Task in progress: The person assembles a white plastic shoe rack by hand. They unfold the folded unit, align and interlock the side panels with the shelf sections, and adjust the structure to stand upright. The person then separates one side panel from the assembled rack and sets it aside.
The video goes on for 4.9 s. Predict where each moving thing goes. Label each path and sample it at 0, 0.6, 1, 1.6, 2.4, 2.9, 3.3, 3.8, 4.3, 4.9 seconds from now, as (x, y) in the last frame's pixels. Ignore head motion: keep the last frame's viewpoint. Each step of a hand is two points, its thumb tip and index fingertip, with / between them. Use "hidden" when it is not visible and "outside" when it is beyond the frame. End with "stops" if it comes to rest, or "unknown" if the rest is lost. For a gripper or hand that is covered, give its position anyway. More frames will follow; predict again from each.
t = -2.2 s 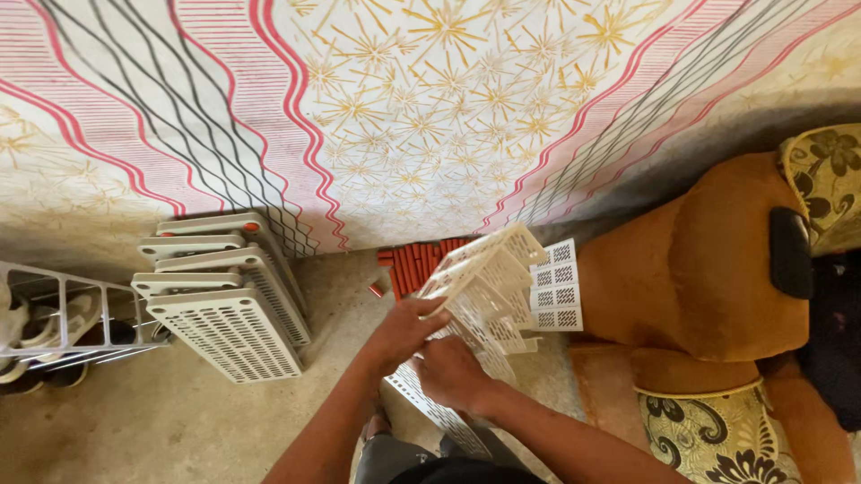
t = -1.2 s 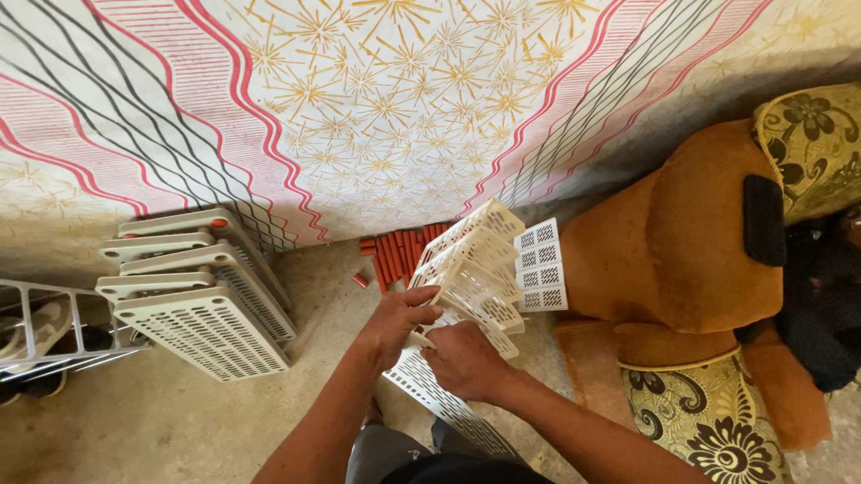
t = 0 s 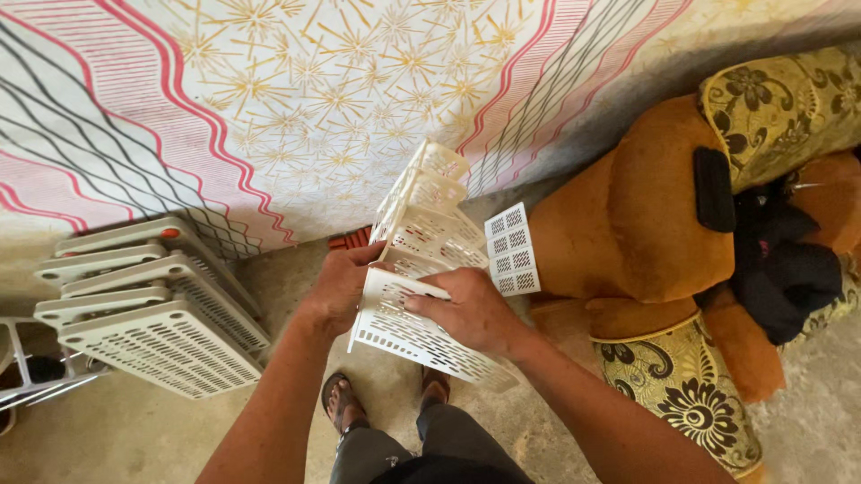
white plastic rack with slotted dividers: (425, 229) (477, 216) (501, 212) (504, 228) (473, 238) (469, 241) (461, 242) (441, 249) (430, 241) (398, 294)
white perforated side panel: (420, 329) (445, 307) (480, 297) (496, 310) (471, 330) (463, 332) (464, 328) (473, 318) (499, 314) (529, 287)
left hand: (391, 267)/(396, 247) (422, 266)/(430, 241) (447, 263)/(455, 242) (450, 281)/(454, 243) (435, 300)/(447, 275) (424, 301)/(436, 273) (419, 302)/(431, 280) (422, 299)/(425, 274) (401, 306)/(406, 277) (367, 356)/(371, 339)
right hand: (413, 306)/(406, 295) (442, 296)/(437, 283) (480, 285)/(472, 271) (499, 306)/(482, 286) (477, 326)/(470, 320) (471, 332)/(463, 321) (474, 323)/(465, 311) (492, 309)/(484, 299) (527, 296)/(511, 283) (554, 269)/(547, 272)

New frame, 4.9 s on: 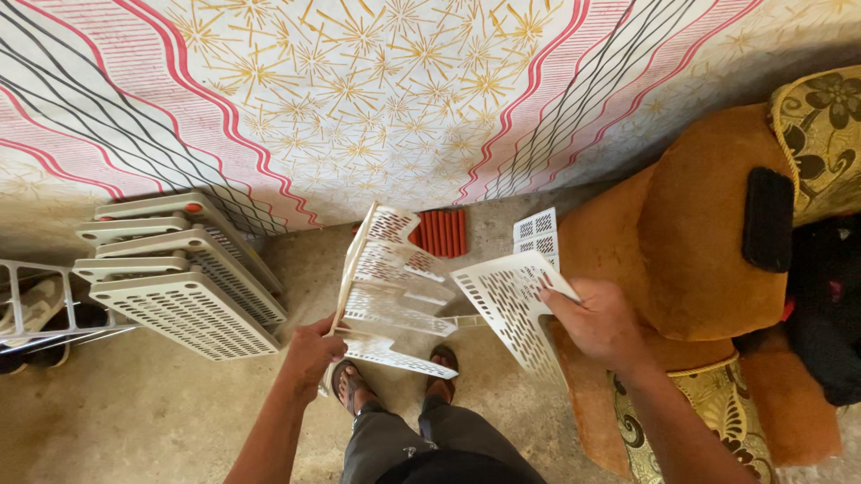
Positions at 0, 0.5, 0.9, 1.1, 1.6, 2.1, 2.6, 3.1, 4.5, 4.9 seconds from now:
white plastic rack with slotted dividers: (385, 289) (377, 302) (347, 327) (334, 331) (304, 333) (319, 322) (327, 310) (328, 299) (317, 294) (292, 269)
white perforated side panel: (514, 307) (498, 297) (442, 271) (414, 256) (332, 220) (310, 217) (310, 231) (307, 240) (280, 227) (280, 227)
white perforated side panel: (393, 358) (392, 371) (364, 394) (354, 399) (330, 398) (348, 383) (327, 361) (332, 348) (318, 344) (293, 334)
left hand: (342, 348)/(352, 331) (338, 371)/(345, 358) (316, 390)/(325, 358) (305, 394)/(316, 360) (284, 400)/(287, 367) (309, 386)/(305, 362) (306, 356)/(316, 329) (307, 347)/(322, 320) (293, 341)/(306, 315) (252, 339)/(275, 314)
right hand: (543, 292)/(537, 294) (510, 284)/(510, 277) (459, 257)/(461, 252) (442, 242)/(444, 237) (357, 209)/(359, 208) (326, 215)/(327, 215) (323, 228)/(324, 228) (320, 237)/(322, 237) (324, 225)/(320, 216) (328, 356)/(328, 328)

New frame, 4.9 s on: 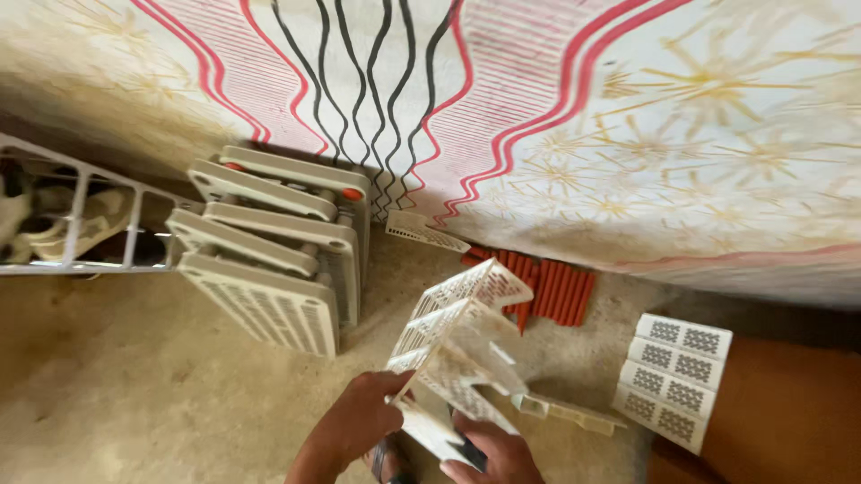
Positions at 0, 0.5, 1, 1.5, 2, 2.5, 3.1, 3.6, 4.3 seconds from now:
white plastic rack with slotted dividers: (455, 343) (506, 383) (536, 361) (591, 403) (545, 380) (557, 414) (551, 394) (533, 391) (523, 404)
white perforated side panel: (437, 433) outside outside outside outside outside outside outside outside
left hand: (387, 421)/(414, 389) (426, 447)/(448, 438) (440, 416)/(457, 414) (469, 428)/(483, 443) (481, 451)/(488, 438) (453, 470)/(469, 454) (452, 446)/(480, 415) (442, 454)/(469, 421) (439, 462)/(461, 425)
right hand: (453, 464)/(456, 419) (463, 477)/(454, 462) (488, 454)/(484, 450) (510, 478)/(508, 470) (490, 473)/(482, 450) outside outside/(487, 472) outside outside

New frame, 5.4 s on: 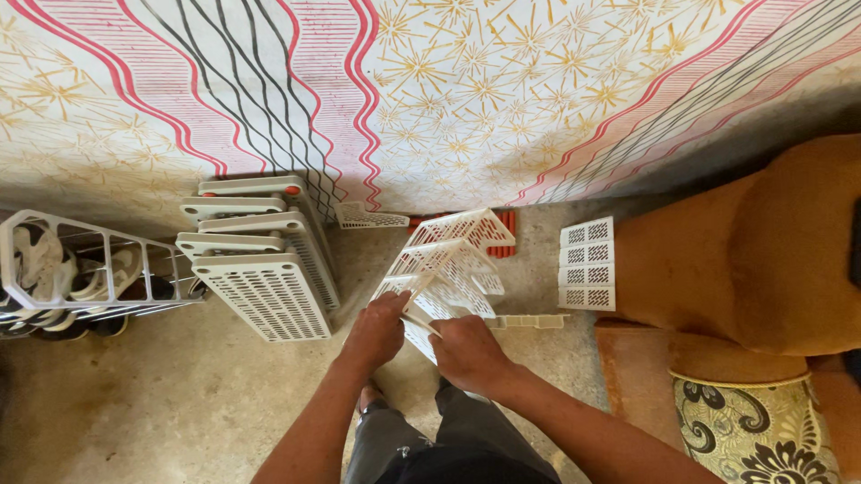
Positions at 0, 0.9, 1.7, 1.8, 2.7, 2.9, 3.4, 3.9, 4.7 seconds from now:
white plastic rack with slotted dividers: (444, 269) (451, 268) (452, 271) (452, 272) (451, 248) (441, 248) (445, 249) (441, 246) (419, 262)
white perforated side panel: (430, 343) (434, 341) (452, 352) (454, 352) (451, 328) (453, 323) (447, 330) (447, 321) (471, 304)
left hand: (395, 321)/(409, 293) (399, 318)/(415, 293) (410, 312)/(425, 292) (409, 312)/(425, 292) (397, 298)/(406, 280) (398, 302)/(402, 292) (395, 308)/(399, 297) (397, 308)/(399, 300) (380, 312)/(381, 311)
right hand: (430, 339)/(433, 340) (436, 338)/(439, 338) (455, 336)/(459, 337) (455, 336)/(459, 337) (450, 319)/(448, 316) (451, 313)/(450, 310) (441, 325)/(441, 320) (439, 329)/(431, 310) (465, 318)/(467, 306)

